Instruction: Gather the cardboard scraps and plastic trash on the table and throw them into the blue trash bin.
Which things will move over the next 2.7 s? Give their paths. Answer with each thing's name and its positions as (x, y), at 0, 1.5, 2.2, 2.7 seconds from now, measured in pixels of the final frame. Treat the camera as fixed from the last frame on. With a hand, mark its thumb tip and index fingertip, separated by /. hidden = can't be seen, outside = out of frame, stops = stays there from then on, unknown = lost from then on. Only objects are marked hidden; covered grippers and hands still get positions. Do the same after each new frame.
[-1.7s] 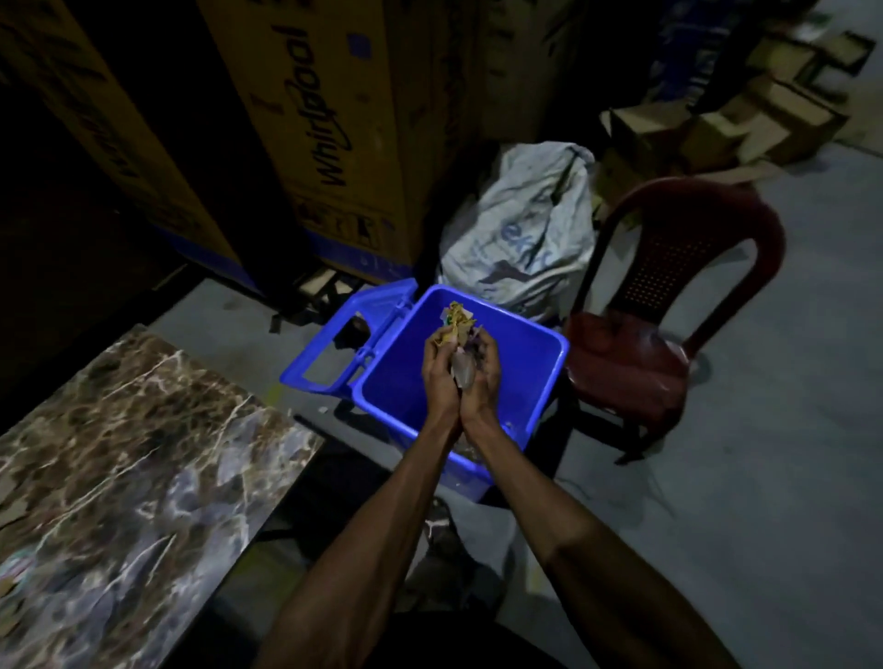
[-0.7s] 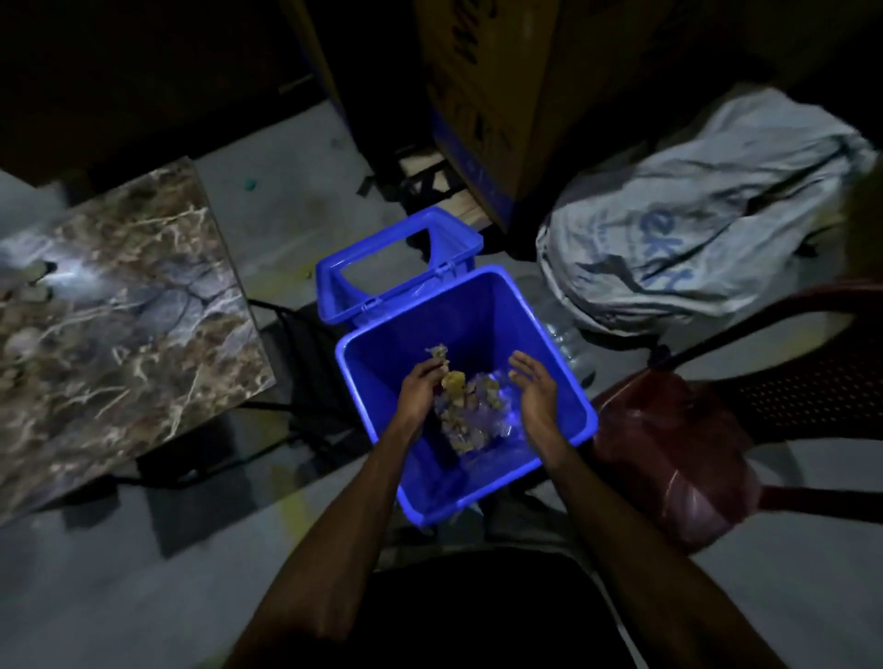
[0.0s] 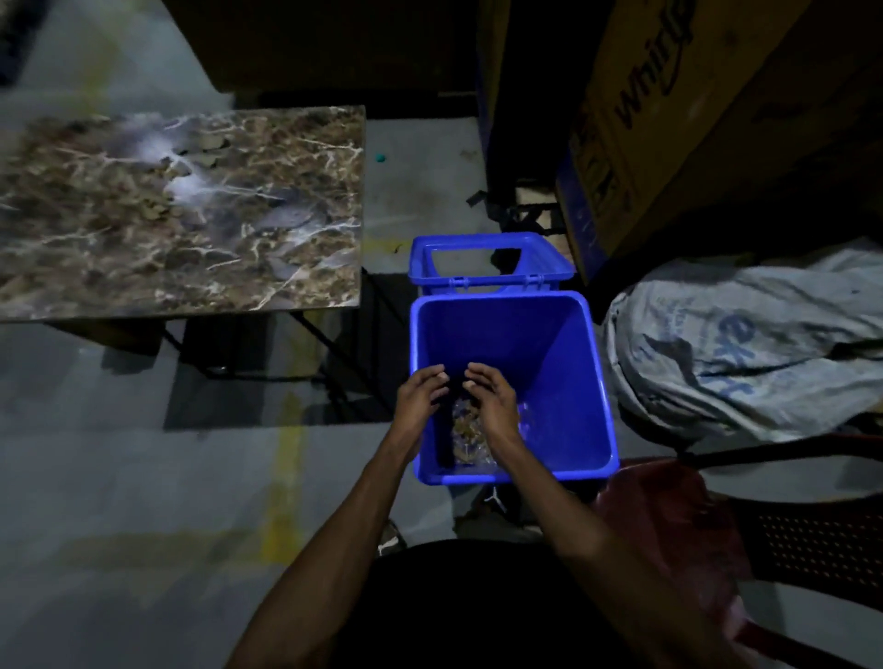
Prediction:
left hand: (443, 382)/(445, 371) (141, 294)/(146, 293) (138, 212)/(146, 207) (143, 149)/(145, 146)
right hand: (469, 392)/(467, 373) (164, 270)/(155, 262) (159, 212)/(160, 206) (191, 134)/(206, 130)

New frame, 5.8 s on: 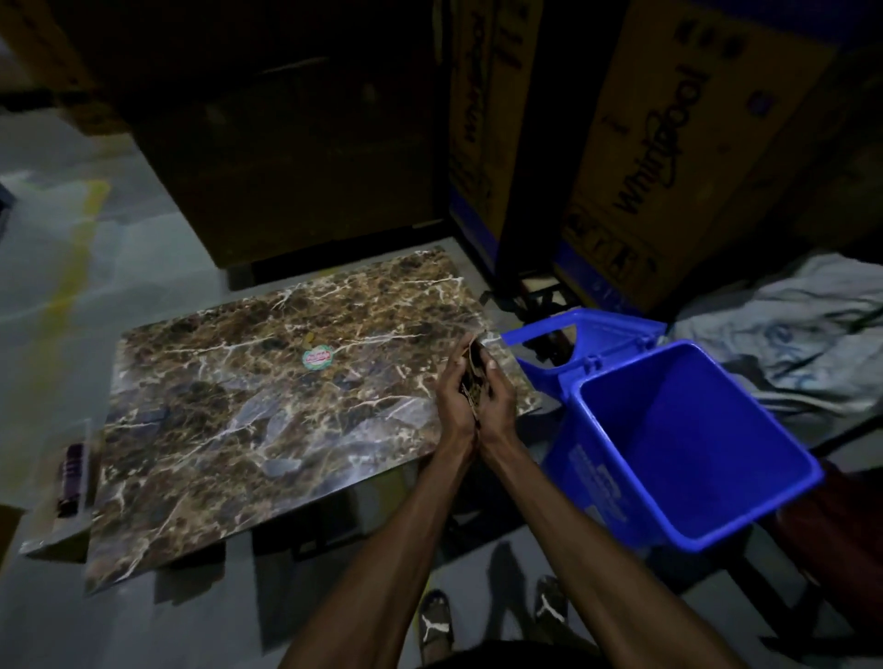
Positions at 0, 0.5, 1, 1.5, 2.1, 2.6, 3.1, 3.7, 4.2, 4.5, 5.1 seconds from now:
pile of brown cardboard scraps: hidden hidden (676, 459) (664, 466) (640, 479) (640, 479) hidden hidden hidden hidden hidden

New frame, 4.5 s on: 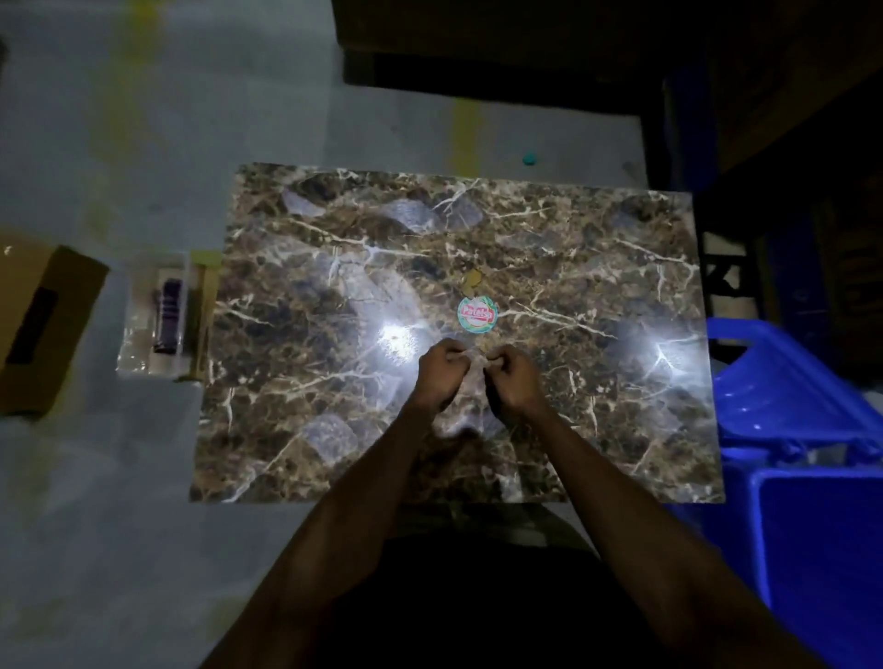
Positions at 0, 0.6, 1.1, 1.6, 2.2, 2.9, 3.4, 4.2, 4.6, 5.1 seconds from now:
small yellow-brown cardboard bits: (473, 279) (474, 279) (493, 322) (471, 359) (438, 417) (532, 442) (727, 533) hidden hidden hidden
left hand: (464, 365)/(467, 354) (487, 297)/(471, 266) (482, 329)/(490, 321) (463, 378)/(470, 367) (431, 424)/(440, 404) (528, 437)/(543, 443) (747, 532)/(775, 547) outside outside outside
right hand: (491, 367)/(490, 367) (502, 321)/(497, 315) (511, 341)/(504, 338) (532, 386)/(524, 388) (474, 377)/(463, 362) (547, 445)/(540, 439) (755, 521)/(745, 509) outside/(861, 611) outside outside

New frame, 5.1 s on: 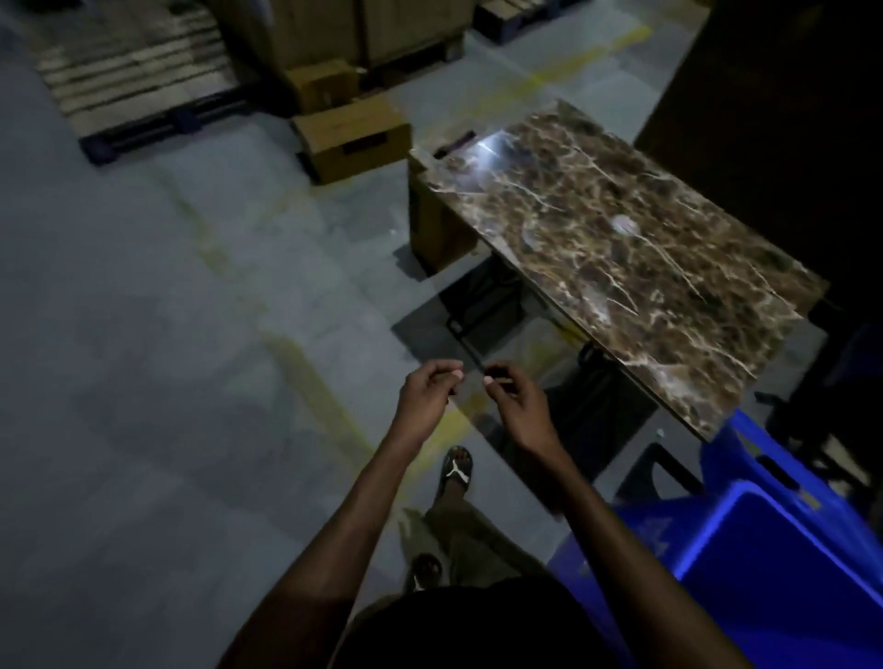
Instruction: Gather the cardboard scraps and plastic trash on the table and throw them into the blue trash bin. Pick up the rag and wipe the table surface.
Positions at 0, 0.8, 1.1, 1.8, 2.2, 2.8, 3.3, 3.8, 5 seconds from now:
purple checked rag: (454, 145) (454, 145) (454, 145) (454, 145) (454, 145) (456, 142) (454, 147) (477, 121) (721, 64)
left hand: (458, 377)/(464, 371) (393, 235)/(397, 228) (355, 176)/(360, 176) (374, 127)/(378, 130) (403, 107)/(406, 112) (440, 134)/(441, 142) (448, 138)/(448, 138) (457, 98)/(470, 90) outside/(740, 13)
right hand: (485, 377)/(480, 370) (429, 225)/(425, 223) (401, 172)/(401, 174) (408, 119)/(408, 121) (423, 110)/(423, 111) (440, 129)/(441, 133) (442, 133)/(444, 140) (470, 101)/(464, 104) (736, 1)/(727, 2)

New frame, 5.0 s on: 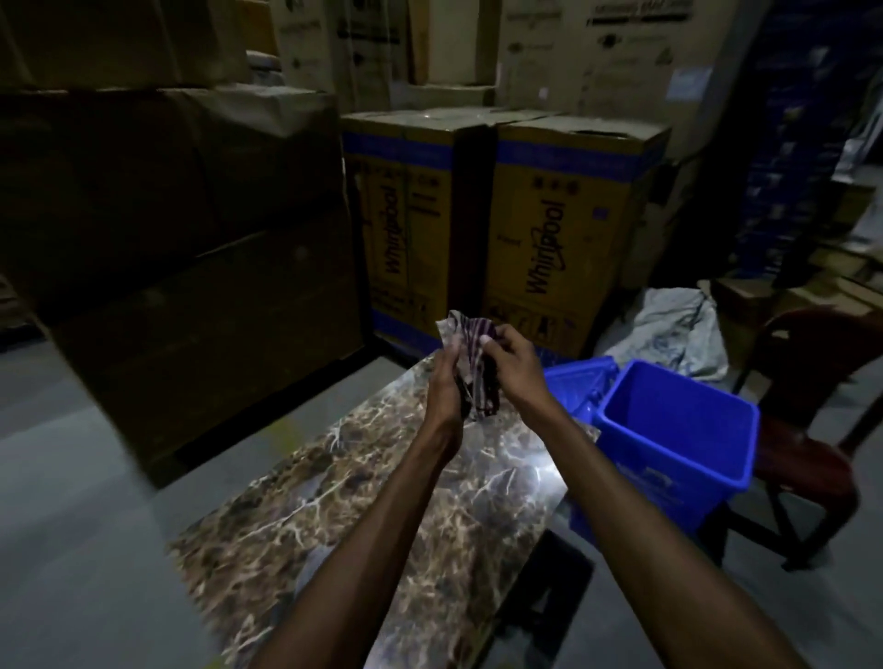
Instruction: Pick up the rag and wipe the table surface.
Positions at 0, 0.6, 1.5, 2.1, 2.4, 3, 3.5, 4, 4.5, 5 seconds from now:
purple checked rag: (472, 361) (435, 307) (384, 370) (343, 498) (341, 585) outside outside outside outside (378, 666)
left hand: (461, 340)/(475, 340) (447, 309)/(382, 279) (400, 346)/(382, 346) (337, 475)/(335, 472) (329, 570)/(314, 576) outside outside outside outside outside
right hand: (483, 340)/(479, 345) (462, 263)/(453, 276) (437, 339)/(411, 318) (379, 466)/(362, 446) (363, 551)/(354, 542) outside outside outside outside outside

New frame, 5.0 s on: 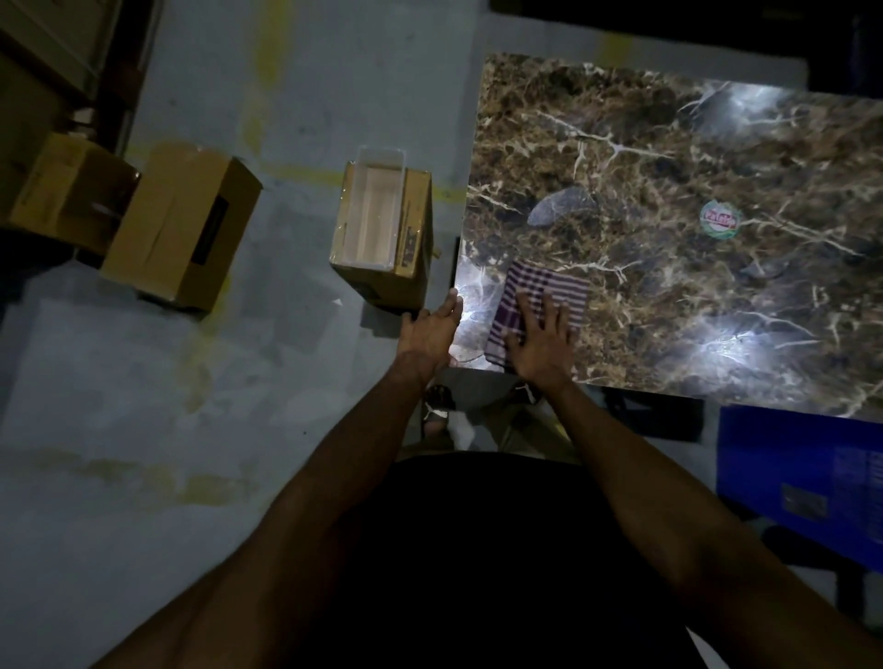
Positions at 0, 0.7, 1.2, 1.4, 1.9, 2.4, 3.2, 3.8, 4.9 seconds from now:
purple checked rag: (538, 314) (502, 335) (491, 323) (518, 326) (520, 330) (533, 334) (495, 320) (524, 320) (531, 324)
left hand: (450, 364)/(456, 296) (446, 366)/(457, 294) (457, 357)/(460, 295) (446, 373)/(457, 297) (442, 369)/(456, 298) (446, 371)/(456, 295) (449, 346)/(455, 294) (446, 367)/(455, 293) (441, 357)/(457, 294)
right hand: (507, 328)/(525, 295) (477, 357)/(484, 319) (452, 350)/(472, 312) (477, 355)/(504, 311) (481, 358)/(505, 312) (488, 361)/(520, 315) (467, 344)/(478, 309) (498, 341)/(506, 308) (512, 348)/(515, 314)

